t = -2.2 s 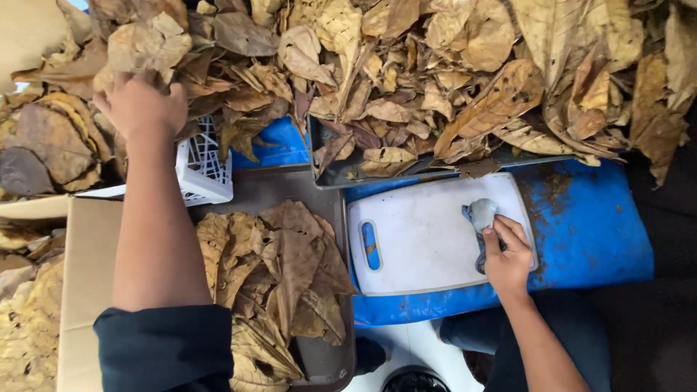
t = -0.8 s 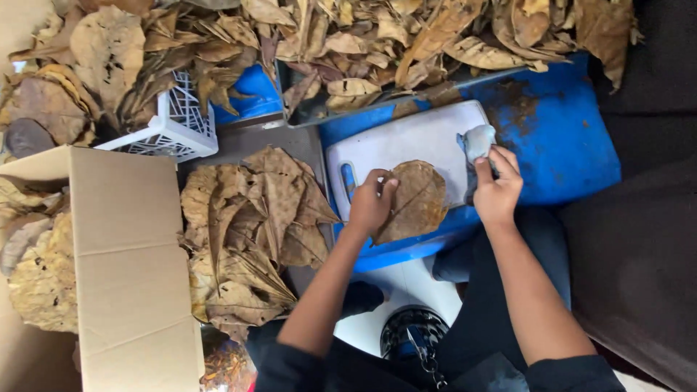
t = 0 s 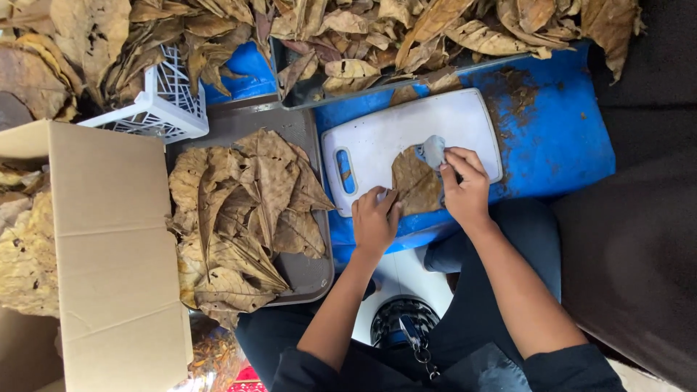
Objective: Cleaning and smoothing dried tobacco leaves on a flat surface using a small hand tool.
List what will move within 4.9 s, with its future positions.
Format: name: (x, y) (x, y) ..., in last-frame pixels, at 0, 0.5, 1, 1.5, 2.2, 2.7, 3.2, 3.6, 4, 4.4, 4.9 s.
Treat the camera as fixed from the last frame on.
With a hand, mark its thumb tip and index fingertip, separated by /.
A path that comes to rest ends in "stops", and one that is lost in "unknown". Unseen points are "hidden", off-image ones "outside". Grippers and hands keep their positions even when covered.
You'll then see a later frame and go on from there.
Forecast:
round brown dried leaf: (416, 181) (420, 156) (419, 161) (424, 152) (426, 152) (424, 157) (426, 150) (421, 159) (431, 152) (422, 158) (437, 146)
small grey cloth wad: (432, 151) (399, 173) (439, 136) (399, 171) (398, 182) (451, 127) (402, 152) (437, 120) (398, 170) (432, 139) (404, 164)
left hand: (399, 203)/(396, 194) (394, 187)/(393, 183) (392, 193)/(389, 190) (395, 195)/(390, 190) (395, 196)/(392, 189) (397, 195)/(393, 186) (397, 195)/(393, 187) (397, 195)/(392, 186) (396, 197)/(395, 194) (395, 196)/(391, 195) (391, 190)/(391, 191)
right hand: (448, 161)/(442, 152) (411, 183)/(405, 173) (449, 148)/(445, 137) (407, 177)/(404, 166) (408, 195)/(400, 185) (462, 141)/(456, 131) (416, 170)/(404, 159) (446, 137)/(438, 125) (411, 184)/(401, 174) (442, 154)/(434, 146) (413, 178)/(405, 170)

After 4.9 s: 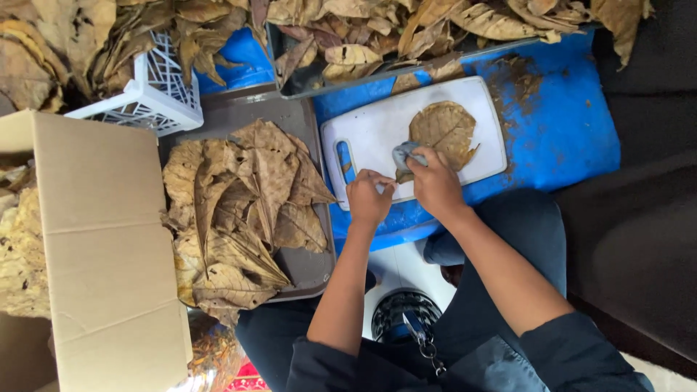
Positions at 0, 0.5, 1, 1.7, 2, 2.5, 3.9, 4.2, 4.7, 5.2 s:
round brown dried leaf: (440, 137) (441, 137) (430, 143) (432, 146) (442, 138) (432, 147) (446, 144) (441, 148) (442, 145) (432, 152)
small grey cloth wad: (406, 156) (401, 165) (449, 113) (449, 111) (398, 154) (440, 105) (437, 144) (468, 108) (416, 146) (399, 164)
right hand: (416, 170)/(408, 162) (415, 175)/(403, 172) (458, 128)/(451, 117) (458, 127)/(452, 118) (407, 164)/(401, 147) (451, 120)/(443, 111) (449, 157)/(441, 152) (485, 121)/(474, 113) (432, 155)/(422, 151) (415, 174)/(403, 167)

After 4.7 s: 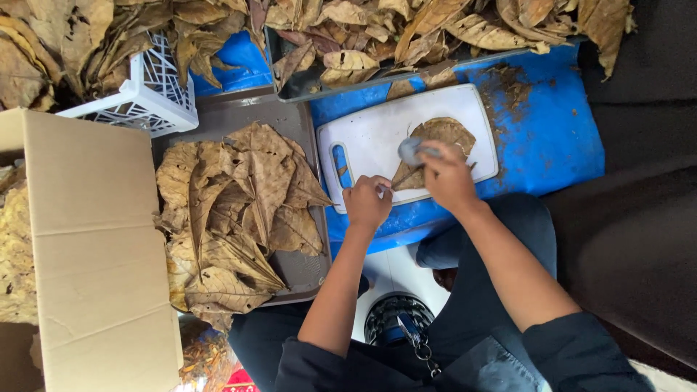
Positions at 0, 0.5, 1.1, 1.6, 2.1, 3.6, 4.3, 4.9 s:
round brown dried leaf: (437, 150) (427, 157) (424, 168) (424, 169) (420, 165) (410, 147) (407, 152) (410, 153)
small grey cloth wad: (412, 151) (395, 169) (394, 150) (431, 120) (451, 130) (383, 167) (436, 117) (443, 116)
right hand: (427, 160)/(417, 156) (410, 178)/(399, 172) (403, 158)/(395, 148) (446, 138)/(437, 125) (461, 144)/(455, 138) (399, 179)/(386, 174) (433, 148)/(431, 136) (447, 130)/(445, 121)

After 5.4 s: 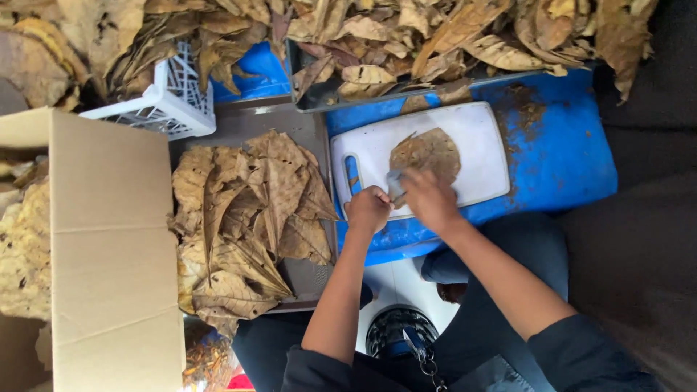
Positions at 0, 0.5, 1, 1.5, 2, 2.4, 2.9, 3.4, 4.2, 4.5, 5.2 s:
small grey cloth wad: (396, 183) (418, 156) (431, 143) (415, 175) (395, 196) (442, 144) (422, 167) (416, 158) (401, 160) (398, 160) (399, 185)
right hand: (407, 192)/(402, 182) (435, 169)/(425, 161) (445, 153)/(439, 146) (428, 186)/(421, 176) (411, 204)/(400, 198) (455, 157)/(449, 149) (437, 178)/(430, 168) (433, 168)/(427, 163) (419, 171)/(412, 164) (413, 169)/(405, 162) (414, 192)/(405, 188)

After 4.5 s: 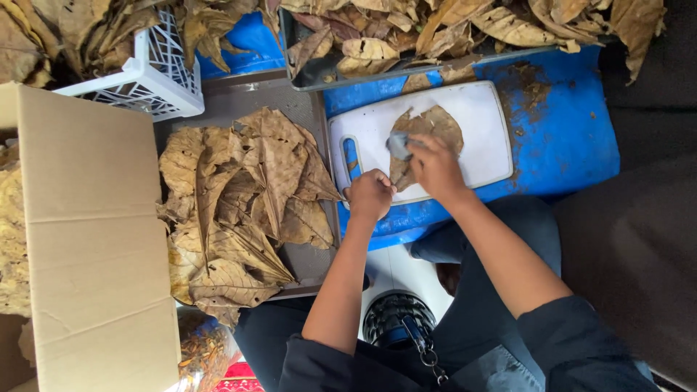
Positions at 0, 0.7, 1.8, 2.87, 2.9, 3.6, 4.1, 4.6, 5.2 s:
small grey cloth wad: (399, 145) (400, 171) (436, 107) (391, 172) (391, 175) (394, 169) (447, 121) (406, 156) (392, 175)
right hand: (414, 154)/(406, 146) (416, 178)/(406, 174) (448, 121)/(444, 112) (409, 180)/(401, 172) (405, 189)/(397, 182) (408, 179)/(402, 176) (457, 140)/(452, 125) (420, 170)/(412, 158) (408, 189)/(399, 182)

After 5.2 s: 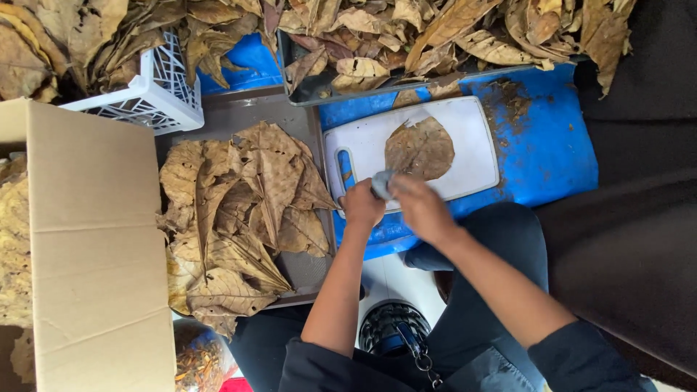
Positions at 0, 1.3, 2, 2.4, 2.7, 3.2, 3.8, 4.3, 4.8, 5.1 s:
round brown dried leaf: (419, 151) (418, 151) (412, 157) (415, 155) (413, 155) (411, 159) (413, 154) (400, 169) (228, 216) (261, 215)
small grey cloth wad: (383, 184) (393, 161) (417, 135) (407, 140) (412, 138) (433, 130) (452, 135) (462, 133) (448, 136) (445, 139)
left hand: (383, 195)/(379, 196) (386, 196)/(382, 196) (387, 197)/(382, 197) (387, 196)/(382, 197) (387, 197)/(381, 198) (387, 197)/(381, 198) (394, 197)/(379, 188) (371, 213)/(366, 212) (225, 278)/(219, 275) (239, 273)/(229, 270)
right hand: (399, 198)/(390, 191) (407, 175)/(401, 166) (429, 149)/(422, 143) (424, 156)/(415, 146) (425, 153)/(417, 146) (445, 147)/(440, 135) (464, 152)/(460, 138) (466, 152)/(470, 136) (454, 154)/(458, 137) (452, 156)/(454, 138)

